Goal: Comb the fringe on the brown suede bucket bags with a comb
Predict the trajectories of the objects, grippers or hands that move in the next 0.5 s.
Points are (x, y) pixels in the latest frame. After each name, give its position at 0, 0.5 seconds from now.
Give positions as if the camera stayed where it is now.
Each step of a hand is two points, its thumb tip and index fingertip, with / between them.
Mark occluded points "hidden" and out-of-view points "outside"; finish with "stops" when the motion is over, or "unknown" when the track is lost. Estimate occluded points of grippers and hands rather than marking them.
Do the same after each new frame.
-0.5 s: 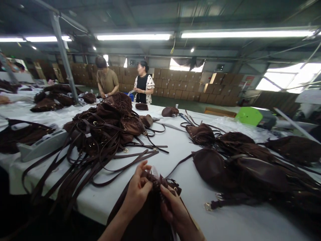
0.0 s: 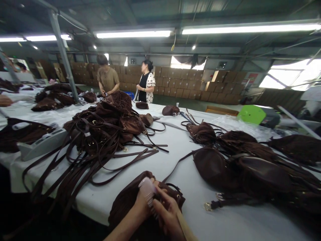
pale lilac plastic comb: (148, 193) (154, 206)
brown suede fringed bucket bag: (143, 208) (141, 198)
left hand: (159, 192)/(161, 192) (149, 172)/(149, 171)
right hand: (154, 199)/(152, 186) (166, 208)/(163, 192)

